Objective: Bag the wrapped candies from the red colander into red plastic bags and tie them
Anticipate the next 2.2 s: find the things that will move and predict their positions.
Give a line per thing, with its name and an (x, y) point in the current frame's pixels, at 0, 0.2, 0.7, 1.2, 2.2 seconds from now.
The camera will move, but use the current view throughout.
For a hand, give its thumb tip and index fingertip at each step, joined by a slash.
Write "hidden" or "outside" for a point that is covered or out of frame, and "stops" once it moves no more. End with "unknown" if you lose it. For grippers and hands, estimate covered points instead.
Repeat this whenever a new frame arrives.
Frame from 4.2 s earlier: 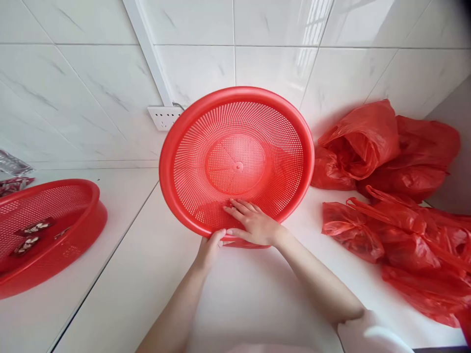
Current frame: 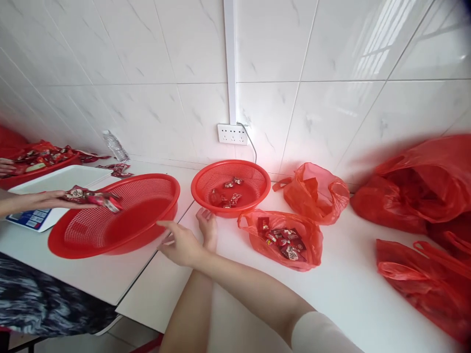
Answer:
red plastic bag of candies: (284, 239) (284, 239) (286, 235) (306, 217) (299, 231)
left hand: (213, 207)/(210, 204) (202, 208)/(202, 207) (249, 222)/(243, 226) (249, 189)/(252, 192) (295, 193)/(301, 198)
right hand: (161, 250)/(157, 226) (211, 261)/(206, 258) (310, 243)/(314, 242) (354, 190)/(356, 189) (330, 218)/(334, 219)

